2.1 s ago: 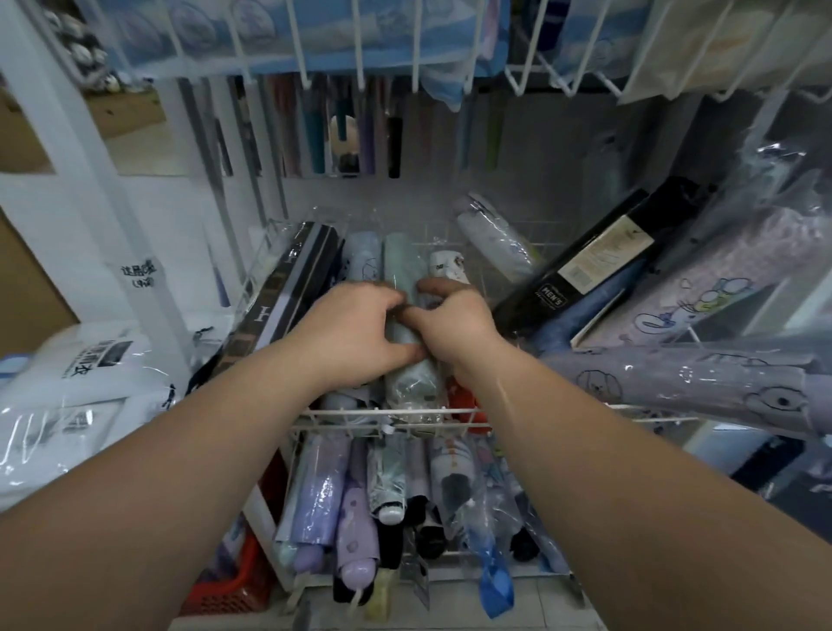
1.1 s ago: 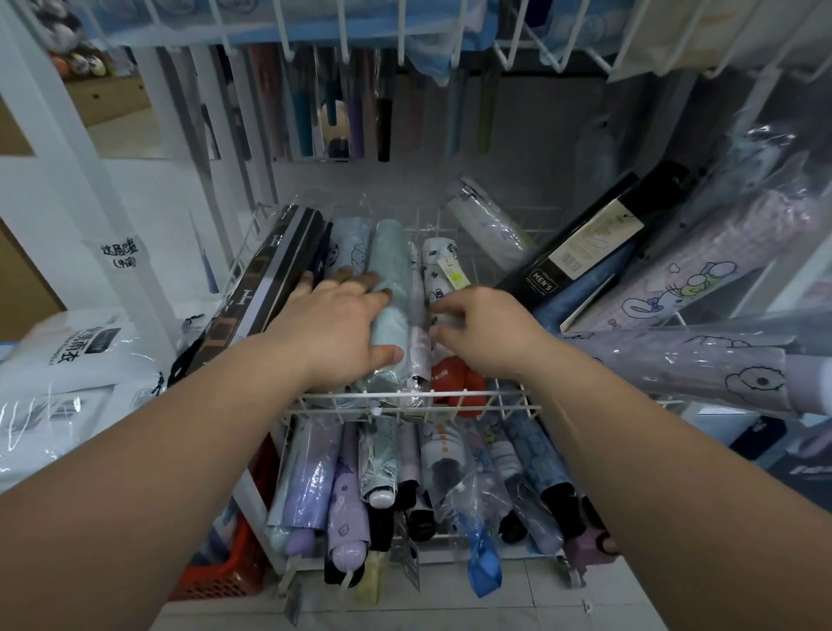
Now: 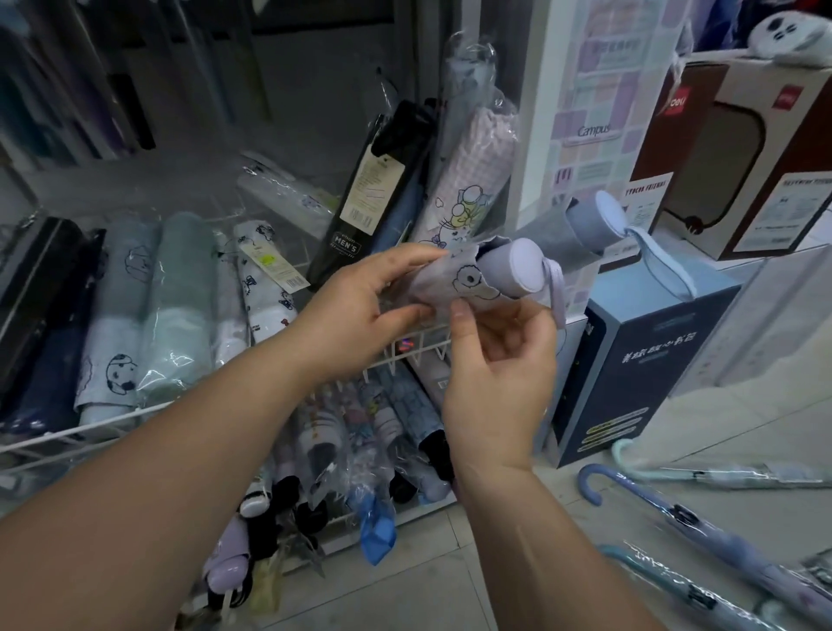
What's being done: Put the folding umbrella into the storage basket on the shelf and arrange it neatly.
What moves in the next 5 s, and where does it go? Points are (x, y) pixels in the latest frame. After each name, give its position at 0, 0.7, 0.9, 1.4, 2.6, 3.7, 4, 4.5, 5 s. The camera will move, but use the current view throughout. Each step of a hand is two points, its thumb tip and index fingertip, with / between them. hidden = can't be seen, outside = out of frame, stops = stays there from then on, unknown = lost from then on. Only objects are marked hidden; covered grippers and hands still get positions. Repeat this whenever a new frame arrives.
lavender bear-print folding umbrella: (462, 277) (257, 236) (219, 240) (234, 293) (222, 293) (230, 323) stops
black folding umbrella with beige label: (369, 199) (369, 199) (369, 199) (369, 199) (369, 199) (418, 249) (371, 199) (293, 237) (116, 277)
left hand: (427, 311)/(444, 257) (260, 217)/(239, 195) (218, 212)/(190, 184) (242, 277)/(213, 215) (261, 319)/(239, 243) (394, 291)/(408, 241) (381, 217)/(377, 178) (296, 214)/(252, 150) (113, 250)/(101, 188)
right hand: (461, 301)/(487, 299) (280, 251)/(270, 175) (235, 233)/(229, 165) (241, 279)/(249, 239) (253, 275)/(254, 264) (415, 320)/(425, 260) (390, 232)/(394, 151) (301, 248)/(297, 182) (118, 261)/(140, 220)

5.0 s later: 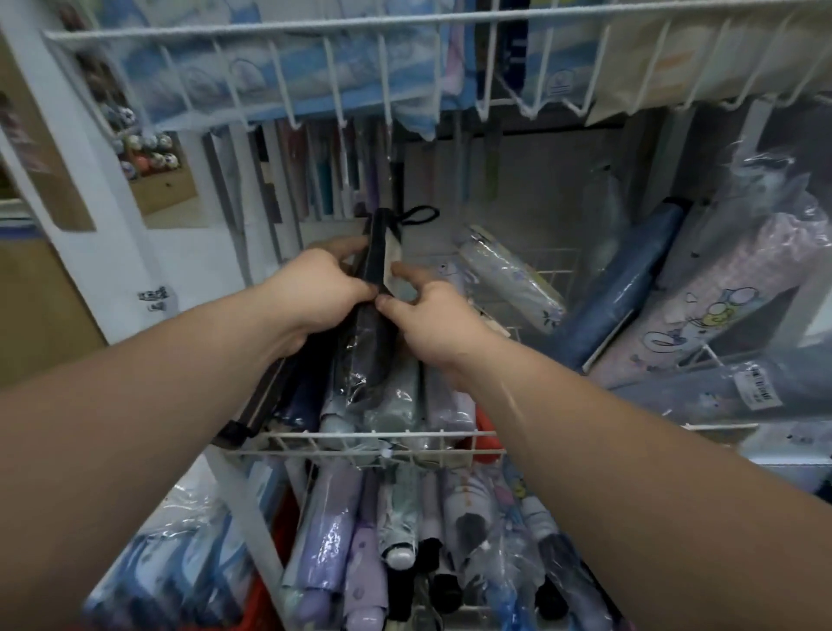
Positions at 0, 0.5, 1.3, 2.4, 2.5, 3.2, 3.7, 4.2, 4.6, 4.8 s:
black folding umbrella with beige label: (370, 312) (347, 338) (347, 327) stops
periwinkle folding umbrella with wrist strap: (734, 388) (734, 388) (784, 373) (473, 292) (446, 300) (418, 326) stops
pink checked cartoon folding umbrella: (709, 306) (709, 306) (709, 306) (709, 306) (709, 306) (709, 306) (706, 303) (631, 293) (563, 321) (561, 329)
left hand: (382, 291)/(387, 243) (374, 318)/(360, 277) (713, 411)/(751, 341) (480, 281)/(461, 241) (459, 275)/(442, 238) (568, 319)/(557, 273) (664, 338)/(674, 273) (612, 284)/(595, 230) (566, 332)/(554, 266) (586, 335)/(533, 259)
right hand: (377, 300)/(392, 269) (387, 314)/(395, 288) (786, 398)/outside (488, 300)/(494, 276) (455, 295)/(462, 279) (681, 311)/(687, 310) (694, 345)/(753, 293) (665, 324)/(680, 275) (590, 355)/(581, 289) (588, 357)/(575, 303)

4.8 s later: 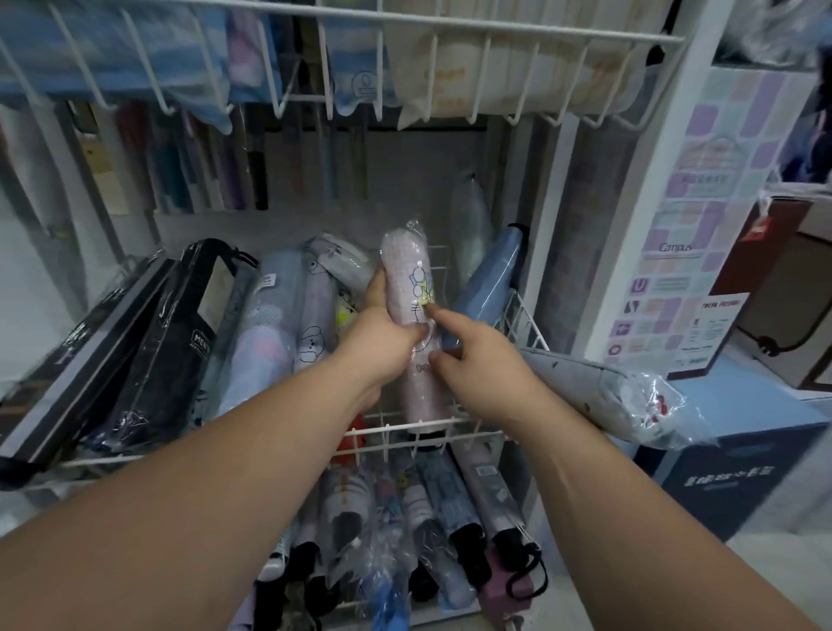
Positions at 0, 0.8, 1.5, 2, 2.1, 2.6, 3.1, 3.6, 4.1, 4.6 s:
pink checked cartoon folding umbrella: (415, 325) (364, 310) (373, 306) (374, 303) (369, 301) (349, 290) (394, 332) (402, 320) (401, 304) (401, 304)
whitish folding umbrella with yellow tag: (351, 264) (392, 270) (398, 278) (394, 283) (394, 282) (429, 230) (439, 275) (432, 282) (423, 301) (357, 313)
left hand: (433, 331)/(389, 257) (377, 313)/(353, 234) (372, 326)/(343, 276) (379, 341)/(351, 276) (379, 342)/(350, 277) (362, 326)/(319, 271) (397, 351)/(384, 307) (401, 406)/(411, 355) (392, 403)/(396, 356) (374, 349)/(361, 320)
right hand: (435, 352)/(425, 300) (425, 312)/(413, 293) (421, 340)/(394, 315) (409, 299)/(412, 286) (409, 303)/(412, 294) (420, 252)/(440, 234) (432, 278)/(447, 249) (429, 283)/(441, 258) (417, 303)/(429, 278) (363, 335)/(369, 310)

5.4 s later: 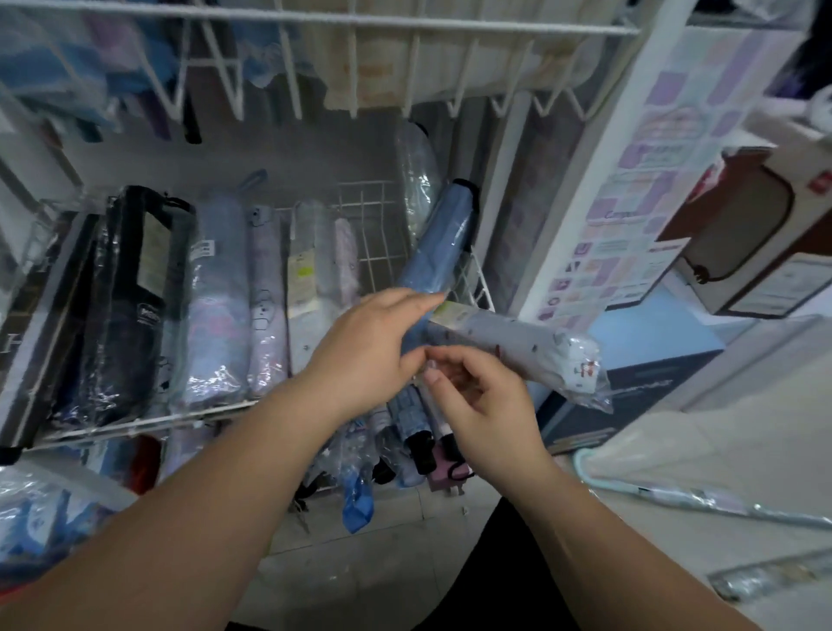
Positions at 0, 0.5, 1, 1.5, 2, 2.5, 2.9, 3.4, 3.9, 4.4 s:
pale cherry-print folding umbrella: (517, 346) (526, 343) (419, 253) (350, 269) (363, 275) (370, 283) (368, 283) (364, 284) (369, 283) (376, 290)
blue folding umbrella with black trim: (432, 267) (432, 267) (432, 267) (425, 264) (406, 250) (417, 303) (410, 297) stops
pale grey-green folding umbrella: (419, 182) (419, 182) (419, 182) (419, 182) (419, 182) (419, 182) (418, 195) (408, 197) (425, 235) (440, 249)
left hand: (423, 350)/(441, 292) (483, 356)/(507, 304) (417, 260)/(410, 241) (346, 240)/(330, 232) (381, 290)/(342, 231) (398, 313)/(364, 243) (407, 351)/(388, 273) (381, 369)/(376, 274) (379, 360)/(377, 280) (395, 352)/(392, 306)
right hand: (431, 372)/(423, 358) (509, 362)/(527, 340) (456, 270)/(456, 224) (415, 280)/(435, 230) (390, 277)/(416, 218) (413, 278)/(408, 241) (432, 261)/(418, 227) (415, 264)/(399, 245) (444, 265)/(422, 244) (447, 281)/(431, 239)

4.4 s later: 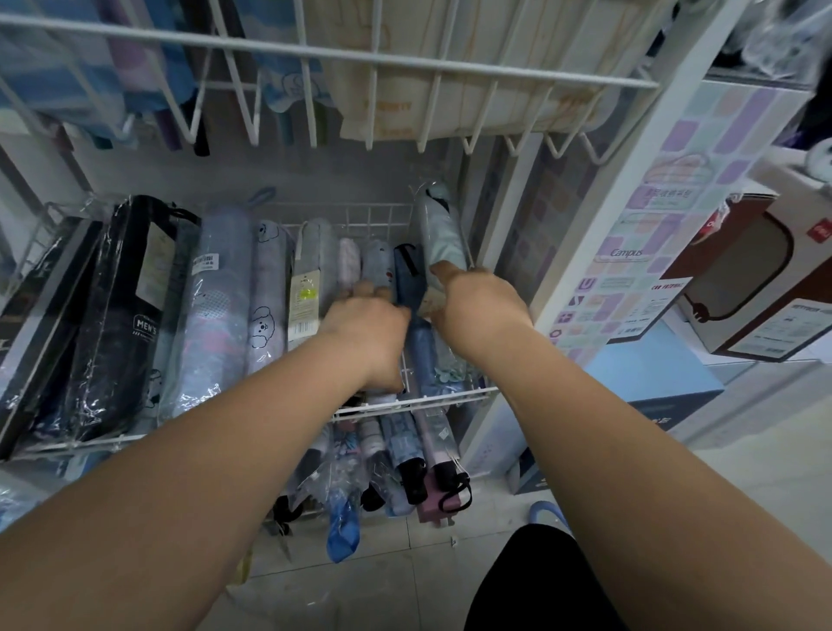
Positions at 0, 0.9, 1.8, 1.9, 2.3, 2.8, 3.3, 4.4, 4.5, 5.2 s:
black folding umbrella with beige label: (122, 316) (122, 316) (122, 316) (122, 316) (122, 316) (122, 316) (122, 316) (124, 290) (132, 280) (391, 296)
periwinkle folding umbrella with wrist strap: (214, 312) (214, 312) (214, 312) (214, 312) (214, 312) (214, 312) (214, 312) (217, 311) (230, 293) (442, 302)
pale grey-green folding umbrella: (449, 280) (439, 303) (428, 309) (426, 310) (425, 311) (427, 302) (426, 306) (432, 313) (432, 313) hidden
left hand: (395, 377)/(395, 329) (422, 360)/(440, 325) (390, 345)/(413, 329) (390, 345)/(412, 330) (388, 346)/(413, 329) (390, 346)/(409, 328) (337, 315)/(351, 292) (134, 357)/(109, 268) (135, 350)/(108, 260) (397, 322)/(387, 268)
right hand: (452, 308)/(438, 265) (470, 341)/(456, 300) (459, 344)/(451, 327) (462, 342)/(455, 331) (434, 302)/(428, 281) (429, 326)/(429, 301) (403, 284)/(405, 252) (196, 309)/(221, 238) (225, 299)/(241, 227) (434, 307)/(441, 276)

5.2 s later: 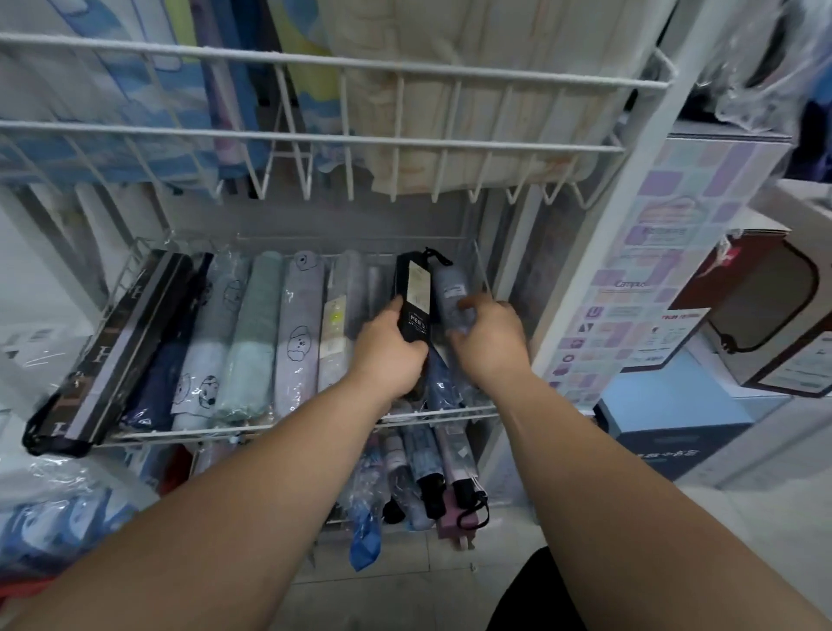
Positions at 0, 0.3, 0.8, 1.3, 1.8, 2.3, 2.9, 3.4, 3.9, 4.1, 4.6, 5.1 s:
brown and black striped folding umbrella: (114, 349) (114, 349) (114, 349) (114, 349) (140, 322) (151, 314) (364, 319) (380, 328) (380, 330) (381, 332) (385, 322) (385, 322)
left hand: (418, 342)/(411, 294) (441, 351)/(424, 301) (439, 366)/(426, 300) (392, 345)/(378, 287) (138, 339)/(121, 290) (143, 338)/(139, 287) (360, 331)/(354, 284) (384, 384)/(384, 309) (385, 394)/(379, 312) (387, 394)/(381, 313) (424, 355)/(423, 318) (577, 487)/(583, 438)
right hand: (452, 329)/(459, 302) (466, 322)/(466, 303) (466, 334)/(460, 308) (430, 315)/(437, 289) (210, 328)/(218, 301) (225, 321)/(233, 307) (364, 310)/(375, 276) (381, 333)/(383, 288) (378, 346)/(378, 294) (381, 345)/(381, 295) (439, 350)/(435, 328) (637, 503)/(637, 479)

